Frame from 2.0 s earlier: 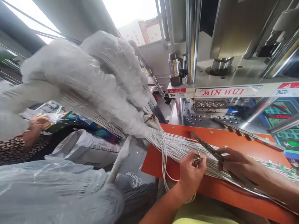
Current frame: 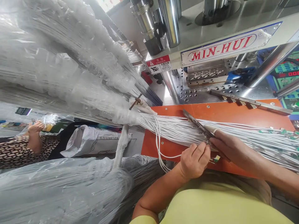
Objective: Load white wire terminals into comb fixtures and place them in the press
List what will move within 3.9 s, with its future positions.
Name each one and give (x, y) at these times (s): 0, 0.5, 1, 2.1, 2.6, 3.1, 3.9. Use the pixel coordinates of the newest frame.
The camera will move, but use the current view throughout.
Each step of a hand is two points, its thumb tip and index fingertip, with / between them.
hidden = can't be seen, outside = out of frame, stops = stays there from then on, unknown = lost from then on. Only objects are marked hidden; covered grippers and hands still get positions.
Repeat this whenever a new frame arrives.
small bunch of white wires with terminals: (210, 157) (209, 152) (193, 140) (192, 142) (196, 146) (197, 147) (185, 138)
left hand: (206, 155)/(210, 147) (205, 151)/(211, 145) (196, 136)/(198, 130) (193, 140)/(195, 137) (198, 142)/(201, 140) (197, 142)/(200, 139) (190, 130)/(189, 129)

